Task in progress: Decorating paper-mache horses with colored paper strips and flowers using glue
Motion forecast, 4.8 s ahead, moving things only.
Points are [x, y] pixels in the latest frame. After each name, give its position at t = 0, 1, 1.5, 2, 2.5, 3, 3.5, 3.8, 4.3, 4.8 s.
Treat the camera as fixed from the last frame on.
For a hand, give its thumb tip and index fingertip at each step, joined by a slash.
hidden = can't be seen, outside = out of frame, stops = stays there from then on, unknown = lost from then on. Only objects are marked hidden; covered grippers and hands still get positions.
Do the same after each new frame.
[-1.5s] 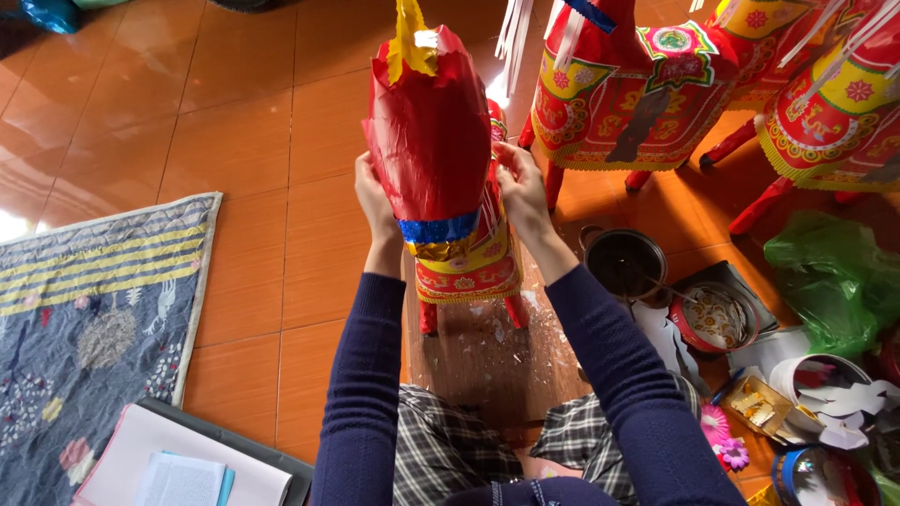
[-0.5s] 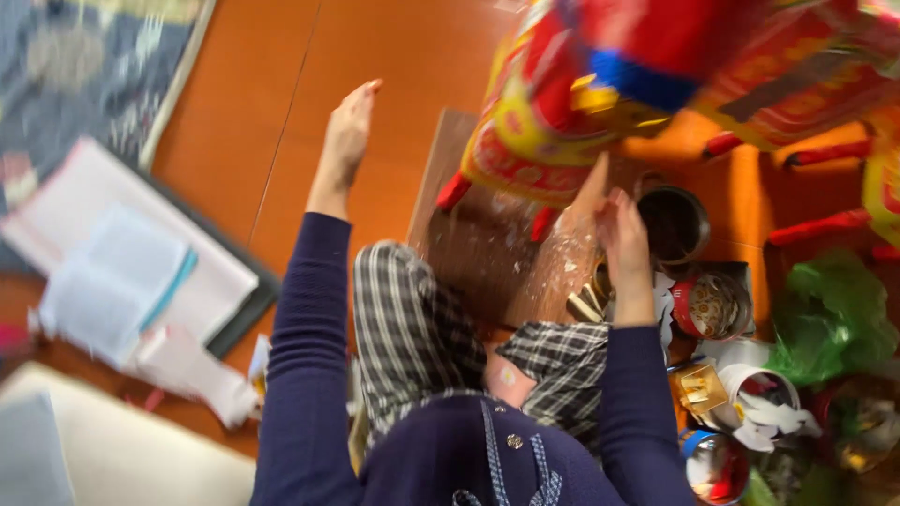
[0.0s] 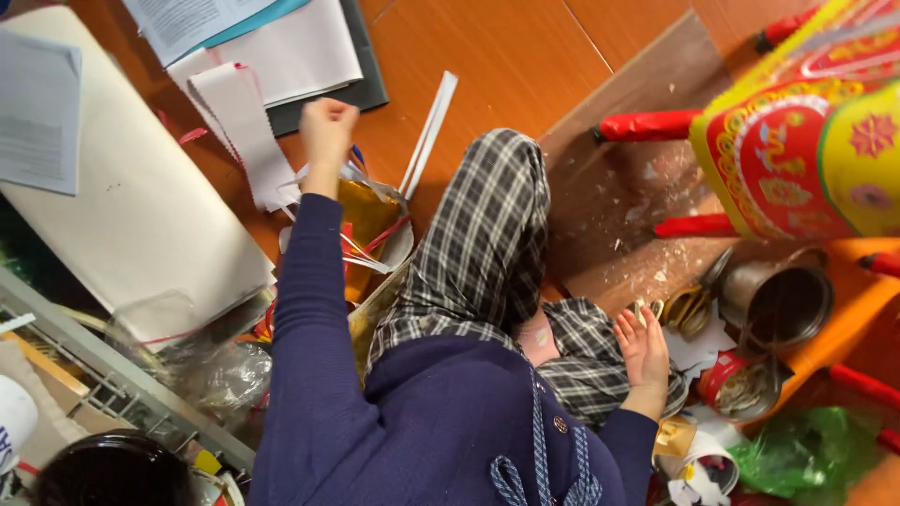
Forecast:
white paper strip tassel: [429, 134] [432, 143] [446, 212] [482, 253] [637, 334] [766, 319] [781, 322] [791, 324] [816, 402] [689, 336]
white paper strip tassel: [360, 259] [360, 259] [360, 259] [360, 259] [360, 259] [407, 202] [523, 224] [715, 303] [800, 452] [685, 385]
left hand: [355, 108]/[354, 109] [412, 141]/[427, 143] [448, 263]/[447, 248] [475, 293]/[487, 269] [362, 265]/[376, 256] [404, 192]/[406, 179] [518, 188]/[515, 180] [689, 269]/[683, 265] [794, 414]/[807, 394] [701, 359]/[711, 335]
right hand: [655, 320]/[644, 306] [589, 272]/[585, 266] [478, 260]/[484, 258] [495, 283]/[502, 279] [695, 326]/[707, 323] [786, 314]/[790, 311] [761, 305]/[768, 309] [811, 321]/[809, 312] [825, 404]/[845, 404] [732, 347]/[734, 328]

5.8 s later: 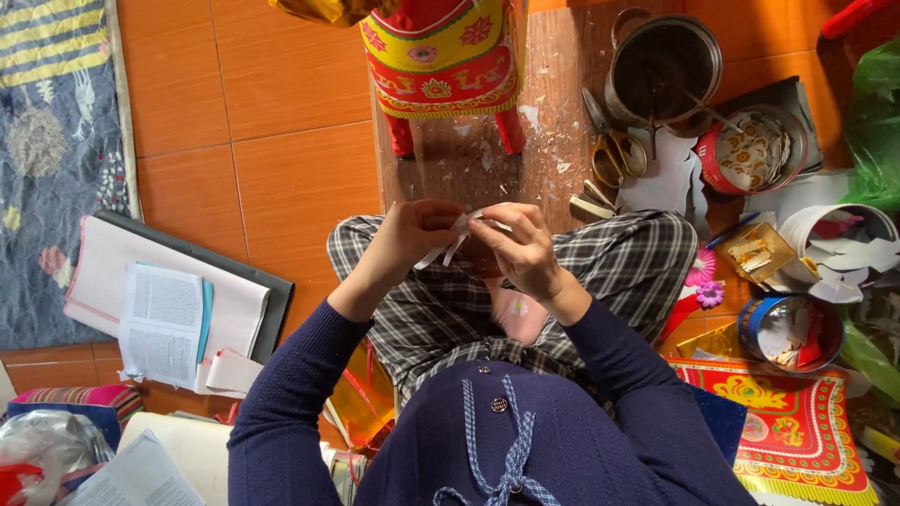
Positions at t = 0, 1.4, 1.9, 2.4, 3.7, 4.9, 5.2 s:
white paper strip tassel: [458, 239] [453, 43] [453, 40] [442, 34] [433, 43] stops
white paper strip tassel: [433, 253] [293, 49] [316, 56] [348, 59] [363, 83] stops
left hand: [460, 239]/[465, 207] [143, 43]/outside [151, 60]/outside [145, 35]/outside [163, 26]/outside outside [182, 44]/outside
right hand: [486, 226]/[470, 222] outside outside outside outside outside [523, 63]/[513, 24]

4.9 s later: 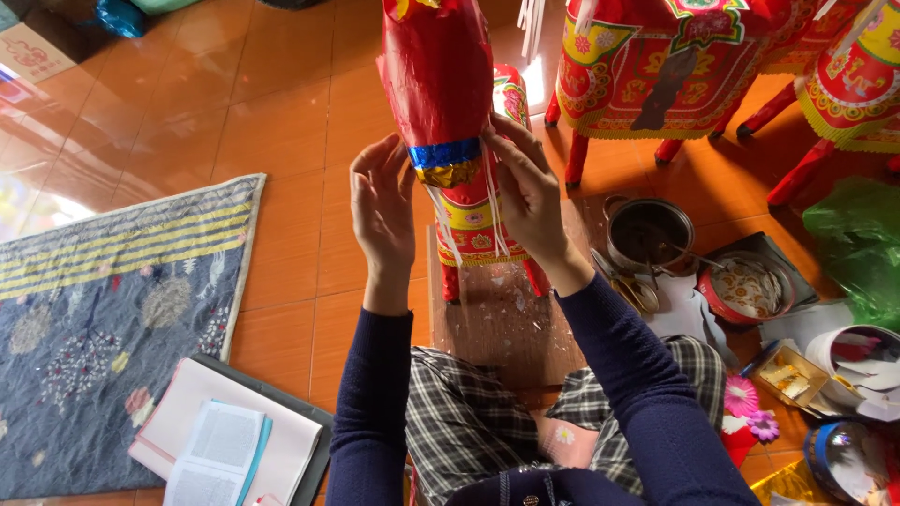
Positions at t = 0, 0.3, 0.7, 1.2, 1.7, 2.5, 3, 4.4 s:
left hand: [357, 180]/[380, 144] [348, 211]/[373, 184] [439, 330]/[459, 324] [472, 335]/[486, 331] [483, 321]/[499, 321] [480, 323]/[497, 324] [541, 355]/[552, 359] [525, 361]/[525, 362]
right hand: [507, 159]/[489, 131] [544, 206]/[536, 187] [695, 347]/[698, 335] [746, 292]/[742, 287] [736, 285]/[739, 280] [745, 301]/[736, 291] [636, 309]/[644, 319] [598, 313]/[599, 310]

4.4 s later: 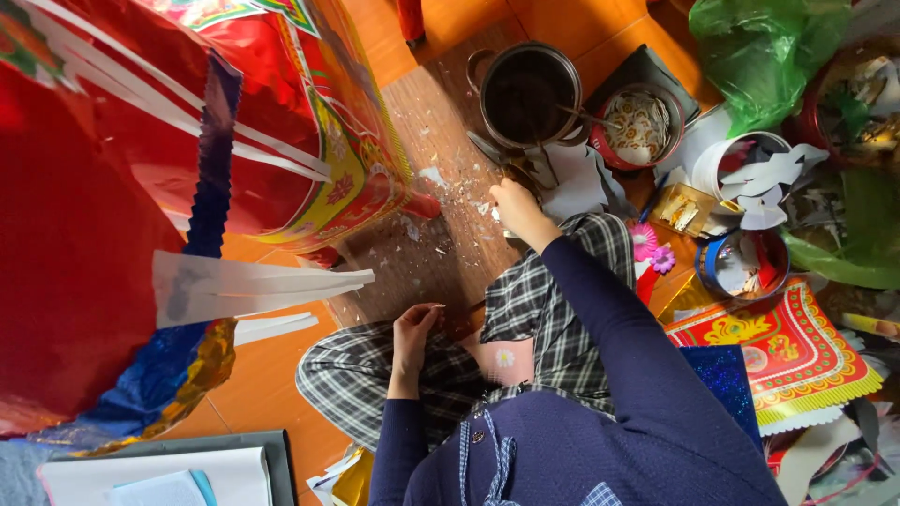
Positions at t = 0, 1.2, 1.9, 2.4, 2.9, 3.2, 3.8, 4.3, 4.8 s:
small gold and white paper cutout: [496, 212] [482, 187] [497, 124] [450, 233] [411, 322] [417, 332] [401, 307] [191, 345] [107, 477]
small gold and white paper cutout: [437, 306] [438, 306] [438, 304] [411, 283] [403, 316] [396, 313] [219, 370] [139, 384] [47, 424]
left hand: [439, 307]/[439, 304] [436, 298]/[438, 308] [440, 303]/[437, 302] [410, 289]/[407, 278] [416, 322]/[412, 298] [404, 326]/[396, 302] [251, 392]/[227, 363] [131, 423]/[124, 369] [72, 474]/[49, 410]
right hand: [494, 206]/[495, 202] [476, 202]/[471, 193] [502, 122]/[496, 120] [460, 240]/[450, 225] [428, 331]/[406, 331] [429, 334]/[410, 341] [408, 310]/[395, 313] [214, 343]/[174, 349] [182, 455]/[62, 505]

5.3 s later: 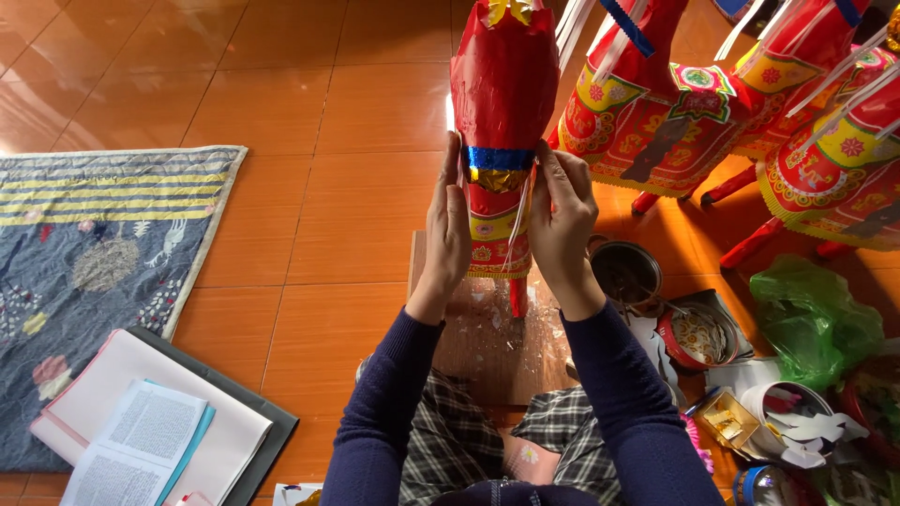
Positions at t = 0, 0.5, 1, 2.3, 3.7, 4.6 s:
left hand: [454, 184]/[454, 137] [465, 187]/[460, 138] [414, 179]/[454, 136] [455, 351]/[459, 350] [457, 352]/[460, 352] [614, 392]/[612, 392]
right hand: [542, 168]/[543, 141] [547, 169]/[545, 138] [538, 154]/[544, 140] [747, 493]/[742, 499] [787, 495]/[780, 486] [646, 405]/[651, 400]

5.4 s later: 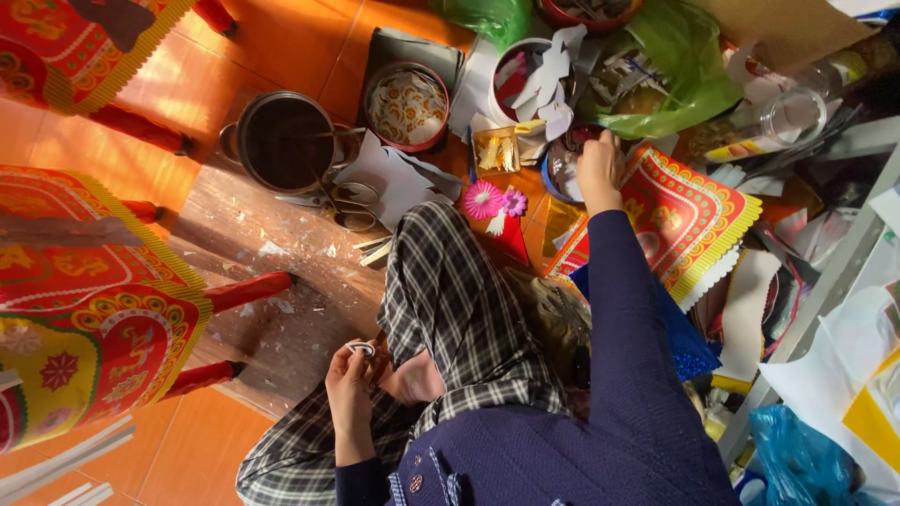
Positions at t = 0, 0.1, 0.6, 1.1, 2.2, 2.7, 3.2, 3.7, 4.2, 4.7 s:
black and white paper eye: [361, 347] [363, 348] [332, 366] [265, 430] outside outside outside outside outside outside
black and white paper eye: hidden hidden [585, 151] [602, 148] [255, 305] outside outside outside outside outside
left hand: [359, 348]/[359, 341] [359, 348]/[360, 340] [333, 370]/[332, 374] [262, 432]/[260, 436] outside outside outside outside outside outside
right hand: [586, 150]/[590, 157] [591, 152]/[590, 155] [597, 146]/[594, 148] [612, 143]/[604, 148] [257, 298]/[248, 289] outside outside outside outside outside

